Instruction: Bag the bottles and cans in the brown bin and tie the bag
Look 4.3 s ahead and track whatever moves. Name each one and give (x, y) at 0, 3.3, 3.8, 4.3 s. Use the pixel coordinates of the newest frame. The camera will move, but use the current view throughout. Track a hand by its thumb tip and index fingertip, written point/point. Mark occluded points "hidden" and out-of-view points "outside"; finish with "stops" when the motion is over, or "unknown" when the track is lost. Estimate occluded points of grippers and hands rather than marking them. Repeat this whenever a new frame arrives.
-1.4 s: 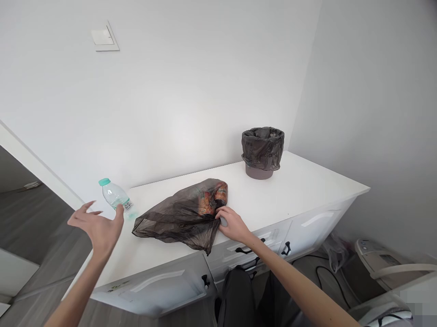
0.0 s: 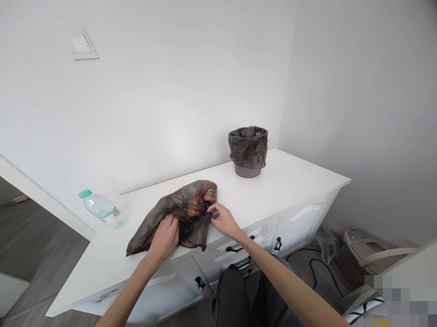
right hand: (210, 217)/(208, 213) (215, 215)/(215, 210) stops

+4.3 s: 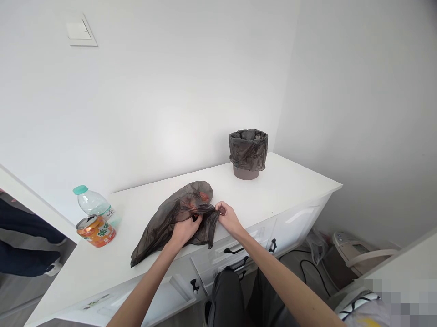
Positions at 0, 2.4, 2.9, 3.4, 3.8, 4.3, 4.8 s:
loose black plastic bag: (175, 218) (185, 210) (183, 218) (174, 244) stops
clear bottle with teal cap: hidden hidden hidden hidden (112, 204) (122, 193) (115, 192)

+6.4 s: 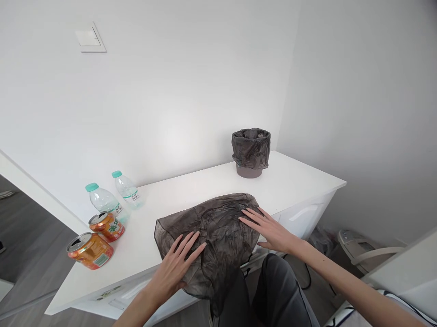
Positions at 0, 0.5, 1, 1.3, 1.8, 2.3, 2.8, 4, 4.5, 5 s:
loose black plastic bag: (212, 241) (207, 235) (206, 236) (207, 239) (203, 223) (198, 224) (196, 230) (206, 223) (212, 228) (215, 228)
left hand: (189, 275)/(207, 244) (167, 245)/(175, 232) (175, 266)/(199, 247) (170, 263)/(190, 251) (162, 215)/(154, 202) (204, 226)/(206, 213) (189, 248)/(195, 251) (193, 224)/(193, 205) (204, 229)/(208, 214) (199, 230)/(202, 214)
right hand: (256, 243)/(240, 219) (257, 228)/(245, 219) (262, 228)/(243, 216) (262, 226)/(250, 224) (246, 212)/(246, 207) (253, 233)/(238, 230) (194, 225)/(194, 219) (219, 216)/(212, 204) (209, 224)/(206, 213) (207, 226)/(204, 213)

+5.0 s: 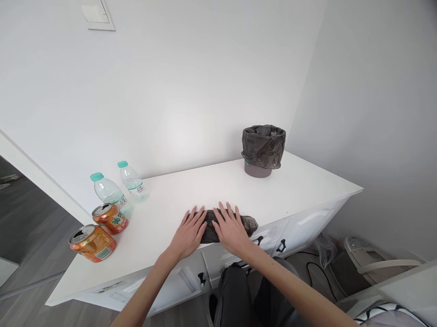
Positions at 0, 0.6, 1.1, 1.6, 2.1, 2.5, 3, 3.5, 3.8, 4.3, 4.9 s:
loose black plastic bag: (222, 226) (246, 205) (276, 186) (280, 183) stops
small brown bin: (262, 153) (262, 153) (262, 153) (262, 153) (262, 153) (262, 153) (262, 153) (262, 153) (262, 153) (261, 148) (236, 160)
black bin liner: (264, 145) (264, 145) (264, 145) (264, 145) (264, 145) (264, 145) (264, 145) (264, 145) (264, 145) (261, 142) (235, 153)
left hand: (205, 227)/(208, 211) (187, 221)/(183, 211) (188, 219)/(184, 209) (188, 219)/(185, 208) (187, 221)/(184, 210) (186, 220)/(184, 209) (186, 218)/(183, 208) (184, 218)/(178, 209) (184, 217)/(178, 208) (182, 218)/(179, 209) (181, 221)/(179, 212)
right hand: (213, 224)/(211, 210) (225, 210)/(223, 202) (263, 189)/(258, 184) (271, 188)/(266, 178) (264, 201)/(263, 187) (252, 206)/(251, 195) (253, 206)/(249, 195) (253, 205)/(248, 193) (255, 202)/(252, 186) (264, 140)/(262, 129) (242, 150)/(245, 146)

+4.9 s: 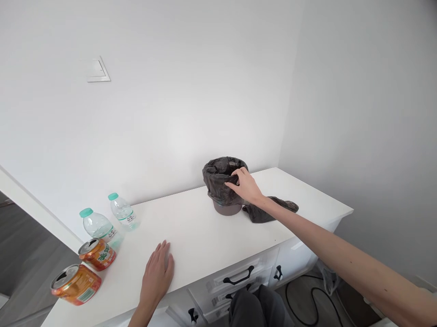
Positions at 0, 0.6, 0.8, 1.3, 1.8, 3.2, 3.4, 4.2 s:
clear bottle with teal cap: (100, 228) (100, 228) (100, 228) (100, 228) (100, 228) (100, 228) (97, 234) (136, 170)
small brown bin: (226, 187) (198, 206) stops
black bin liner: (225, 180) (198, 198) (203, 198) (203, 199) (201, 199) stops
left hand: (170, 257)/(170, 244) (163, 259)/(164, 246) (127, 218)/(124, 206) unknown
right hand: (228, 181)/(232, 176) (217, 209)/(216, 196) (229, 224)/(229, 225) (228, 230)/(225, 230) stops

